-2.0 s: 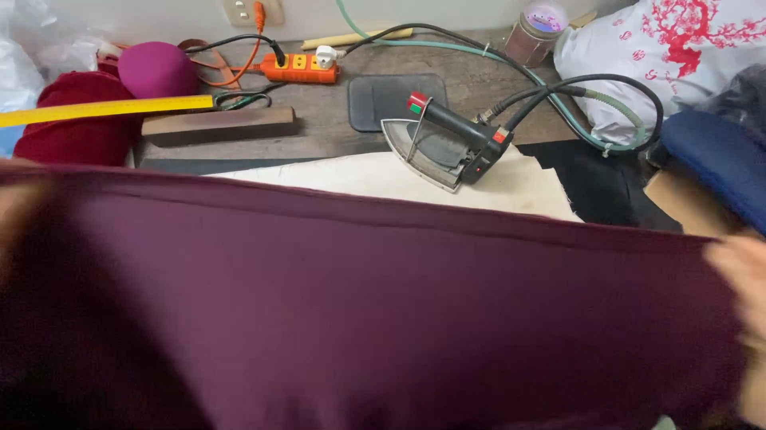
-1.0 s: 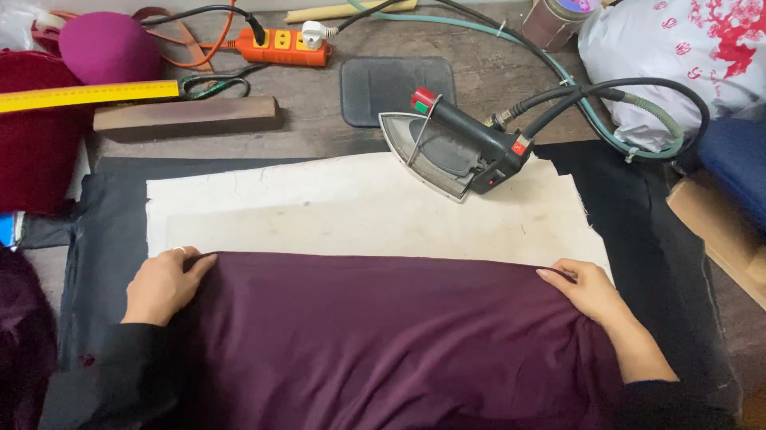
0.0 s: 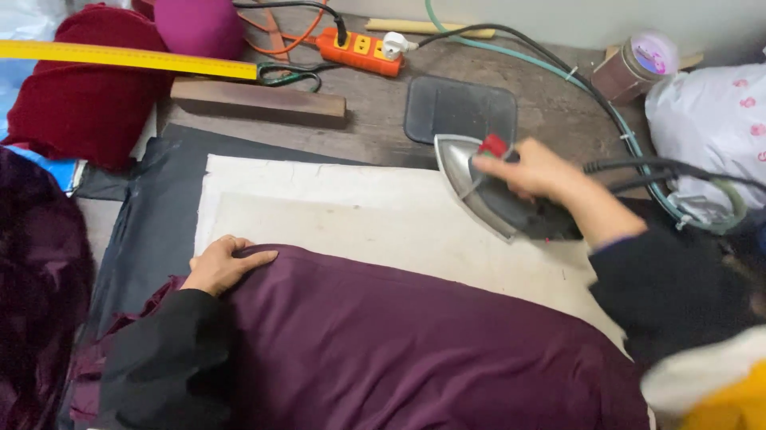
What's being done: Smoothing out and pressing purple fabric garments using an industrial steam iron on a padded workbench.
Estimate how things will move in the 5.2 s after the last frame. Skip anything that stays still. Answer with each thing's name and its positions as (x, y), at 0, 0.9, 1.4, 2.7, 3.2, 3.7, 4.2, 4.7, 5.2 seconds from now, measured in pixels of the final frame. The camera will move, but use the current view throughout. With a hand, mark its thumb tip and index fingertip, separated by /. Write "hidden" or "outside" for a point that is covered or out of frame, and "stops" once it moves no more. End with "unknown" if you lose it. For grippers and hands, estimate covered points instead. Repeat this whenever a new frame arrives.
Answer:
industrial steam iron: (503, 191) (400, 293) (457, 307) (529, 200) stops
purple garment: (401, 352) (344, 377) (349, 388) outside outside outside outside (384, 372) (364, 359)
left hand: (279, 255)/(263, 255) (267, 248)/(257, 253) (264, 247)/(254, 253) (317, 354)/(315, 345) (334, 385)/(313, 363) (224, 375)/(232, 369) (158, 303)/(134, 325) (290, 240)/(279, 237) (298, 248)/(284, 243)
right hand: (478, 165)/(504, 183) (361, 296)/(399, 288) (426, 309)/(460, 305) (567, 409)/(546, 396) (602, 397)/(595, 404) (635, 391)/(630, 374) (604, 391)/(619, 415) (517, 329)/(524, 336) (518, 167)/(538, 173)

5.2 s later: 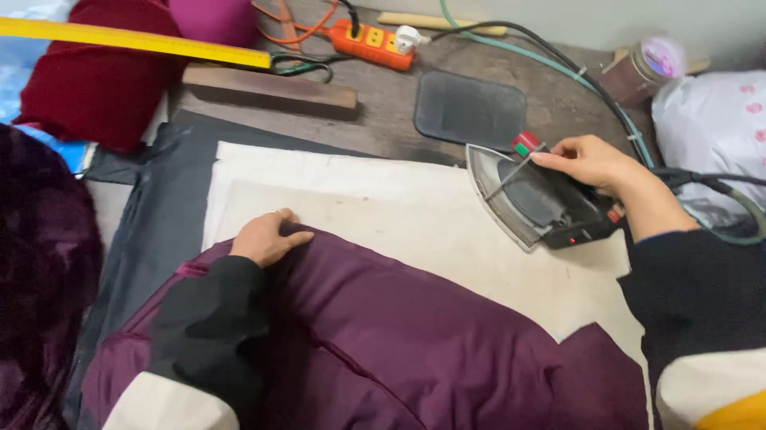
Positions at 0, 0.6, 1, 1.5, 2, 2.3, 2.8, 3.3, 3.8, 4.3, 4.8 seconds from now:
industrial steam iron: (541, 197) (483, 298) (462, 311) (367, 269) (507, 212) (514, 194) (526, 196) (526, 196) (526, 196) (524, 191) (487, 221)
purple garment: (383, 340) (353, 355) (328, 354) (326, 355) (326, 355) (340, 368) outside outside (365, 354) (344, 332) (337, 326)
left hand: (310, 234)/(295, 230) (308, 232)/(297, 230) (304, 220)/(295, 225) (282, 195)/(275, 214) (293, 205)/(281, 219) (311, 244)/(306, 241) (308, 325)/(302, 310) (253, 298)/(269, 296) (286, 219)/(276, 221) (289, 216)/(279, 226) (284, 220)/(279, 221)
right hand: (531, 161)/(550, 168) (464, 291)/(497, 295) (435, 312)/(459, 317) (325, 265)/(364, 262) (480, 180)/(517, 188) (483, 165)/(511, 144) (493, 363)/(502, 357) (510, 413)/(523, 410) (445, 311)/(457, 318) (521, 159)/(541, 166) (459, 185)/(491, 210)

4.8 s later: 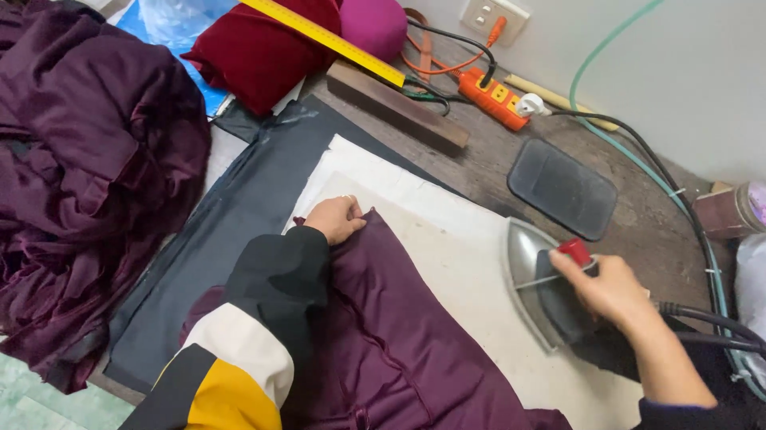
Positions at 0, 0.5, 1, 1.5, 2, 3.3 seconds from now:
industrial steam iron: (565, 296) (442, 289) (476, 283) (587, 244) (615, 262) (615, 262)
purple garment: (389, 340) (378, 345) (394, 351) (394, 351) (424, 385) (363, 307)
left hand: (362, 221)/(357, 221) (364, 215)/(356, 214) (345, 193)/(339, 199) (347, 194)/(341, 201) outside (211, 208)/(200, 212)
right hand: (551, 253)/(572, 288) (417, 268)/(450, 284) (447, 247)/(476, 264) (585, 190)/(603, 237) outside outside

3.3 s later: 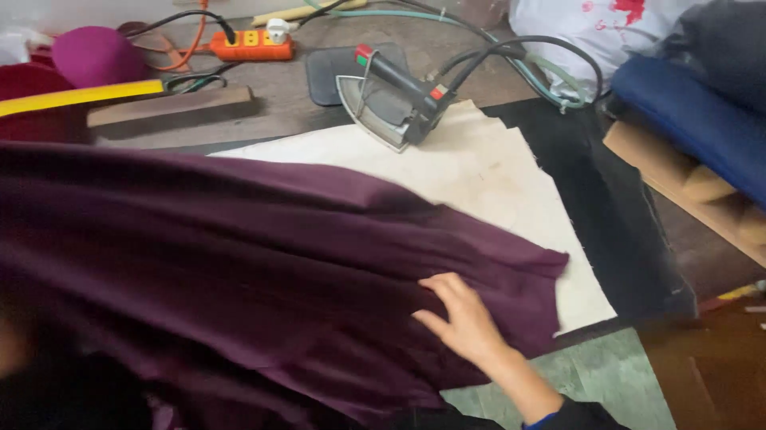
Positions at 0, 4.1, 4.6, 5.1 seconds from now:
purple garment: (269, 281) (226, 373) (313, 308) (370, 331)
right hand: (417, 314)/(421, 285) (430, 344)/(418, 344) (754, 141)/(694, 138) (742, 153)/(703, 169)

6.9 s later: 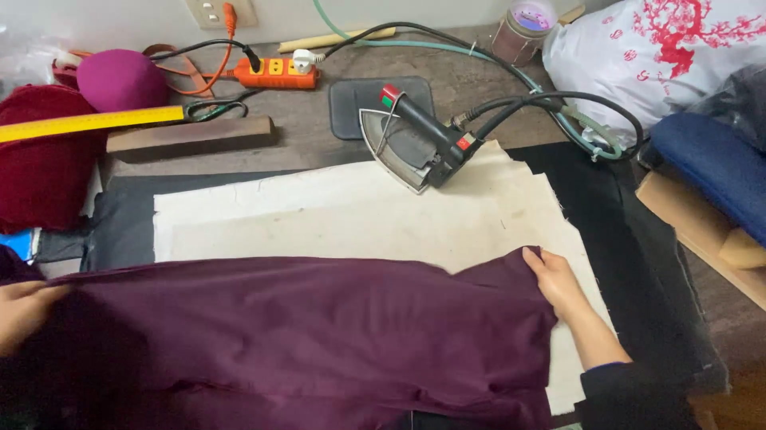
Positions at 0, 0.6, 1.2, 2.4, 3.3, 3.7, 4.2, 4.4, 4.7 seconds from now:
purple garment: (311, 340) (323, 345) (334, 350) (333, 342) (321, 345) (321, 345) (308, 343) (312, 340) (295, 362)
left hand: (80, 287)/(70, 285) (270, 270)/(270, 257) (208, 280)/(205, 278) (233, 282)/(226, 277) (281, 300)/(272, 276) (277, 298)/(270, 277) (400, 285)/(410, 259) (449, 288)/(456, 260) (446, 300)/(454, 268)
right hand: (527, 252)/(520, 258) (526, 259)/(523, 251) (589, 263)/(579, 257) (517, 241)/(519, 236) (507, 219)/(499, 201) (448, 150)/(448, 154) (506, 248)/(502, 243) (509, 250)/(508, 242) (500, 253)/(494, 235)

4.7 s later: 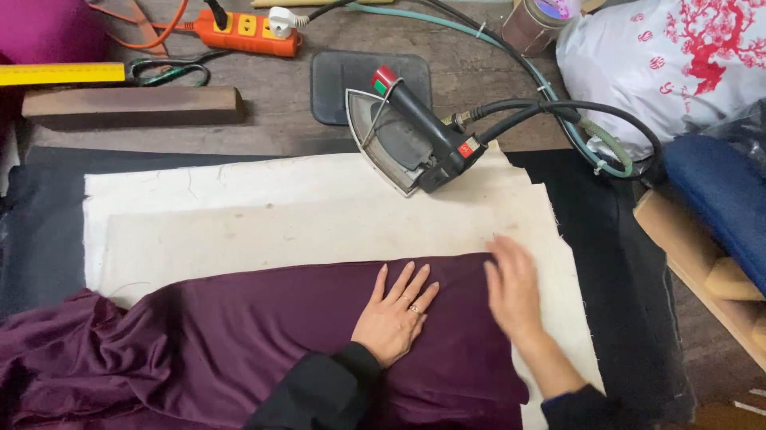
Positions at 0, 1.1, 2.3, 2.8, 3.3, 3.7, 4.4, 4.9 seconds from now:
industrial steam iron: (409, 134) (405, 141) (439, 297) (311, 309) (361, 313) (457, 223) (437, 178) (437, 178)
purple garment: (269, 346) (269, 346) (269, 346) (269, 346) (269, 346) (269, 346) (264, 377) (272, 363)
left hand: (427, 318)/(439, 284) (306, 317)/(304, 278) (321, 313)/(318, 278) (208, 314)/(194, 282) (186, 318)/(177, 291) (189, 312)/(178, 289) (245, 293)/(237, 289) (208, 293)/(198, 289)
right hand: (489, 270)/(485, 250) (376, 98)/(399, 121) (416, 307)/(447, 295) (268, 320)/(316, 303) (330, 320)/(366, 302) (427, 199)/(470, 196) (337, 272)/(321, 242) (473, 166)/(486, 142)

